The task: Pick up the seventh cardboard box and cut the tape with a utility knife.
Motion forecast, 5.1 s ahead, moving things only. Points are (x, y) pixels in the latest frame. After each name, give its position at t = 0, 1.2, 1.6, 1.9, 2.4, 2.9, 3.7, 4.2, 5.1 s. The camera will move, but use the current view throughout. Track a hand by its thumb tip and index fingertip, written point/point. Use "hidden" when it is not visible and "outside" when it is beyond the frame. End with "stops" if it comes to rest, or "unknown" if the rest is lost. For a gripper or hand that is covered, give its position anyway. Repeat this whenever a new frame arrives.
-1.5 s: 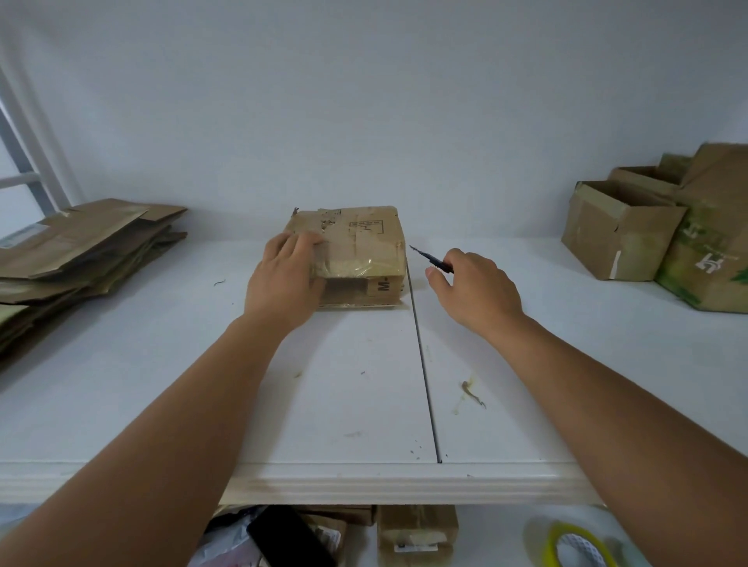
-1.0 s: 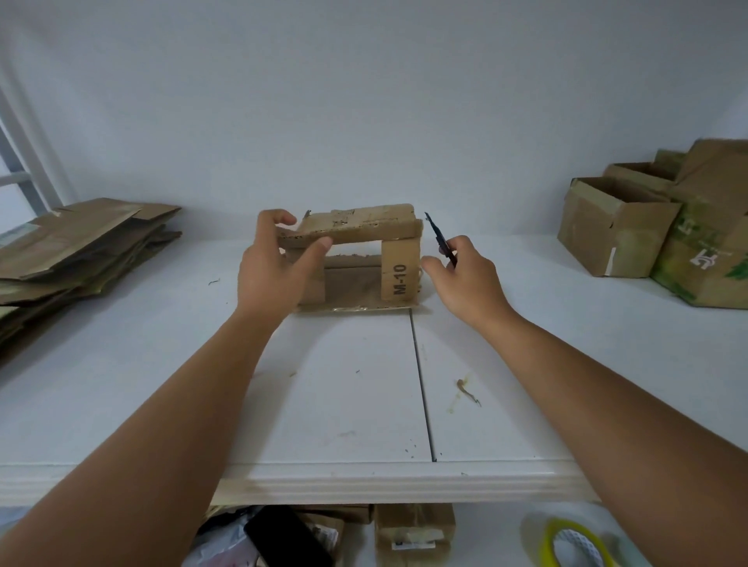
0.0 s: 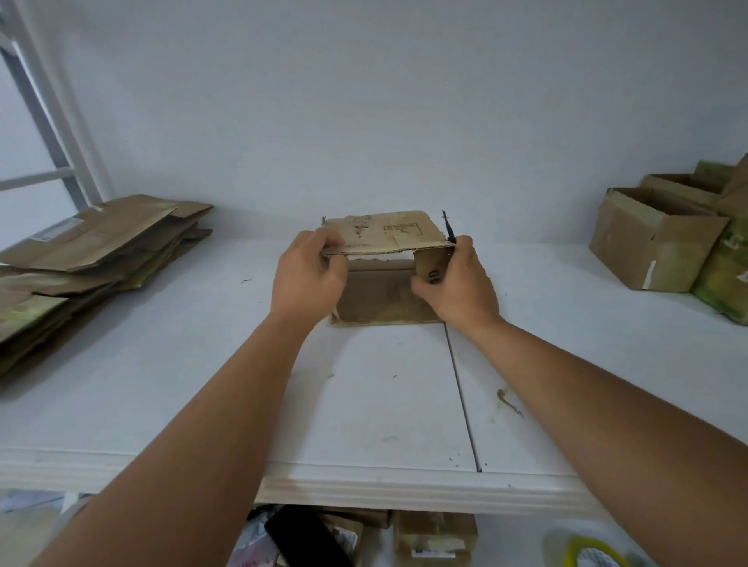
small brown cardboard box: (383, 267) (388, 290) (397, 300) (401, 308) (403, 309) (403, 309) (400, 310) (403, 302) (382, 249)
black utility knife: (451, 235) (442, 284) (427, 291) (425, 285) (420, 297) (418, 296) (421, 295) (429, 286) (448, 248)
left hand: (335, 260)/(343, 245) (361, 299)/(342, 281) (388, 317)/(367, 297) (405, 319)/(380, 286) (407, 325)/(377, 285) (410, 326)/(376, 284) (408, 327)/(378, 288) (398, 308)/(367, 285) (373, 273)/(305, 209)
right hand: (411, 278)/(446, 254) (429, 300)/(441, 306) (410, 294)/(423, 298) (420, 284)/(430, 289) (409, 297)/(404, 293) (411, 298)/(406, 296) (418, 297)/(414, 297) (426, 287)/(424, 294) (443, 255)/(445, 225)

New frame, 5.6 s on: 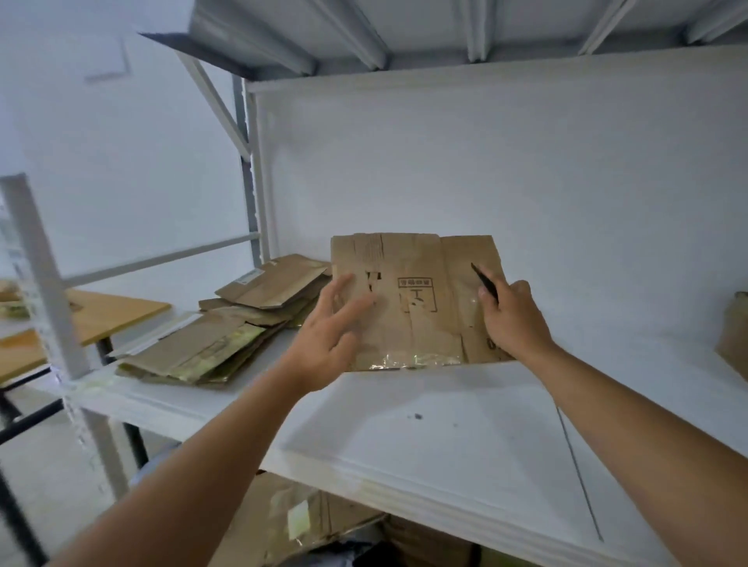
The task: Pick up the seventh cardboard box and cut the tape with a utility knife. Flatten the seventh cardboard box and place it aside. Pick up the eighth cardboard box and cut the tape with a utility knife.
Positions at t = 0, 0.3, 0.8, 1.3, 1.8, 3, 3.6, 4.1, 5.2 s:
small brown cardboard box: (418, 302) (354, 308) (302, 304) (272, 269) (278, 285) (284, 277) stops
black utility knife: (489, 285) (431, 277) (388, 280) (371, 300) (354, 325) (732, 399) outside outside outside
left hand: (351, 330)/(376, 294) (268, 354)/(305, 310) (270, 340)/(274, 289) (300, 288)/(260, 262) (308, 319)/(263, 290) (647, 360)/(588, 290) outside/(746, 337) outside outside
right hand: (482, 286)/(484, 262) (419, 273)/(420, 261) (382, 280)/(383, 263) (365, 300)/(366, 279) (351, 323)/(349, 304) (722, 377)/(705, 351) outside outside outside

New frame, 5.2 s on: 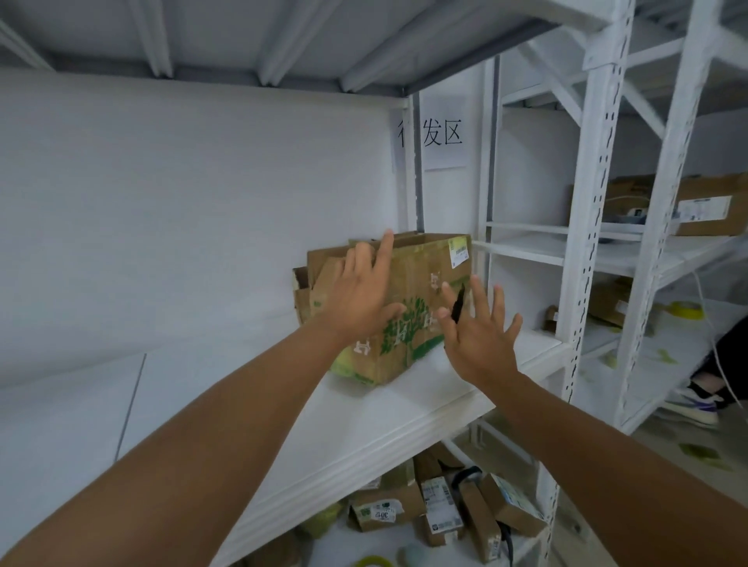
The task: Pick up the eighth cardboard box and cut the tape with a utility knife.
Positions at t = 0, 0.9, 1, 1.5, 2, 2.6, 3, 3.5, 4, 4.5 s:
black utility knife: (457, 309) (212, 370) (192, 378) (191, 374) (178, 364) (69, 389) (71, 367) (61, 385) (33, 405) (12, 448)
large cardboard box with green tree print: (397, 306) (73, 419) (39, 422) (6, 381) (23, 415) (61, 396) (67, 384) (65, 374) (62, 379) (61, 380)
left hand: (405, 304)/(385, 229) outside outside outside outside outside outside (6, 471)/outside outside outside
right hand: (447, 309)/(446, 283) (186, 371)/(190, 326) (164, 380)/(168, 336) (171, 363)/(168, 326) (158, 355)/(149, 323) (38, 395)/(71, 367) (45, 379)/(82, 372) (46, 398)/(75, 402) (19, 420)/(40, 406) (14, 425)/outside

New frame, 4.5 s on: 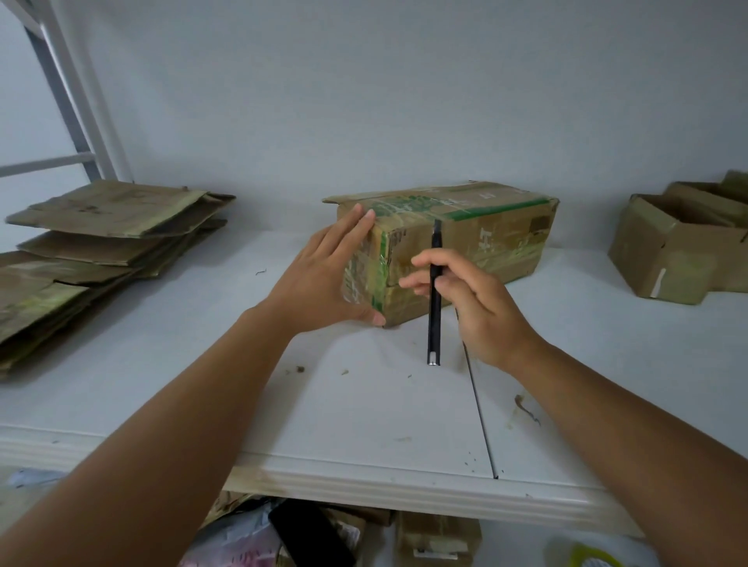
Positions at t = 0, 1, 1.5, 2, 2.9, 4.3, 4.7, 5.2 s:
black utility knife: (435, 298) (439, 268) (438, 269) (455, 258) (463, 253) (469, 229) (521, 200) (506, 226)
large cardboard box with green tree print: (444, 246) (447, 246) (445, 247) (415, 243) (371, 240) (359, 237) (360, 239) (354, 242)
left hand: (386, 321)/(368, 211) (386, 282)/(379, 218) (390, 282)/(377, 217) (412, 297)/(389, 222) (406, 264)/(387, 220) (402, 273)/(388, 222) (407, 276)/(388, 224) (399, 275)/(360, 231)
right hand: (439, 277)/(411, 267) (408, 286)/(416, 287) (404, 282)/(417, 283) (425, 275)/(433, 280) (439, 263)/(438, 274) (453, 236)/(447, 253) (495, 198)/(477, 202) (481, 228)/(467, 238)

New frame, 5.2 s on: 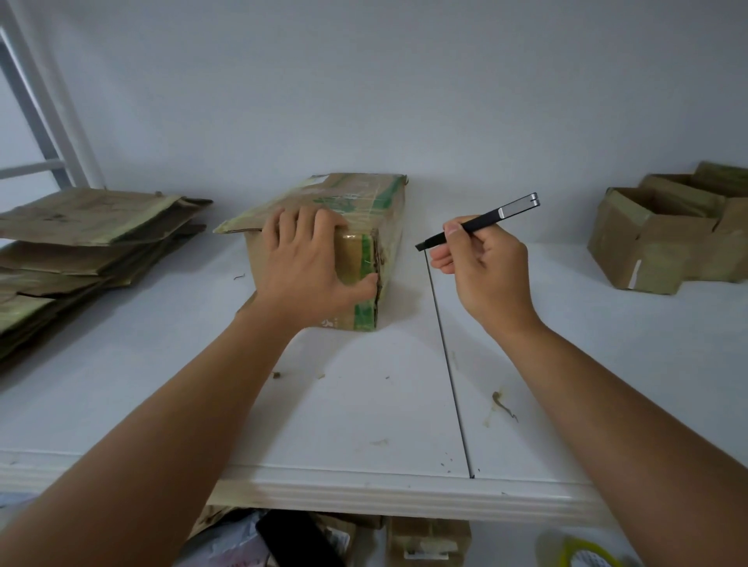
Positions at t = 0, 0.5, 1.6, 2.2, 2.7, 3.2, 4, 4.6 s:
black utility knife: (479, 222) (482, 227) (468, 238) (470, 241) (451, 255) (447, 258) (449, 245) (499, 214)
large cardboard box with green tree print: (328, 243) (333, 244) (357, 246) (334, 244) (331, 244) stops
left hand: (374, 275)/(335, 231) (350, 273)/(336, 236) (390, 245)/(382, 213) (393, 228)/(362, 212) (408, 267)/(380, 212) (401, 264)/(381, 202) (372, 260)/(383, 206) (372, 267)/(370, 217)
right hand: (455, 225)/(442, 235) (460, 229)/(448, 240) (445, 242)/(437, 253) (449, 247)/(440, 261) (431, 266)/(428, 281) (426, 270)/(427, 288) (429, 257)/(435, 276) (472, 216)/(459, 225)

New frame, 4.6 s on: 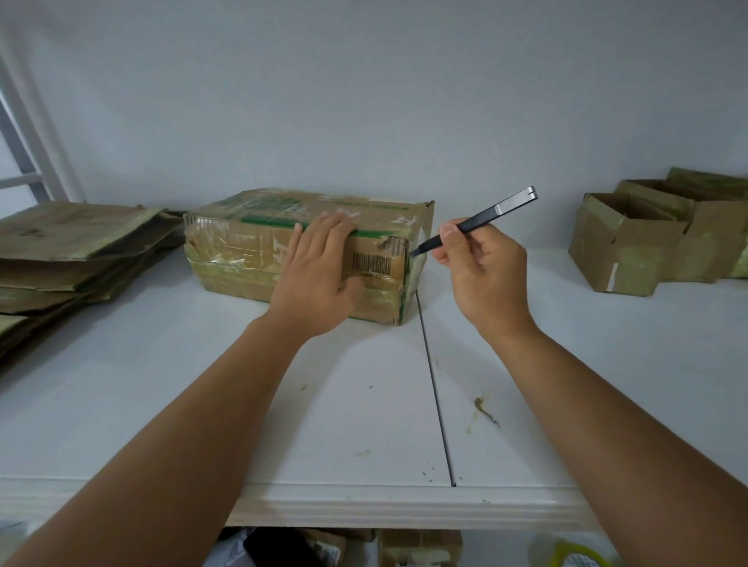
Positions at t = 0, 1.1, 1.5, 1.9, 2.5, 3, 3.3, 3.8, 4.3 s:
black utility knife: (475, 222) (468, 230) (411, 266) (401, 258) (336, 292) (320, 283) (320, 282) (328, 279) (361, 275)
large cardboard box with green tree print: (309, 254) (358, 255) (383, 251) (396, 249) (405, 249) (409, 251) (410, 251) (414, 251) (410, 246)
left hand: (353, 277)/(351, 227) (322, 243)/(291, 209) (306, 241)/(297, 221) (317, 296)/(301, 220) (323, 305)/(309, 221) (323, 298)/(309, 221) (322, 294)/(308, 222) (321, 292)/(310, 222) (321, 286)/(311, 222)
right hand: (449, 225)/(437, 234) (450, 236)/(447, 260) (428, 270)/(397, 232) (411, 272)/(393, 237) (376, 303)/(346, 287) (345, 297)/(325, 264) (372, 303)/(334, 277) (376, 296)/(344, 268) (406, 287)/(379, 270)

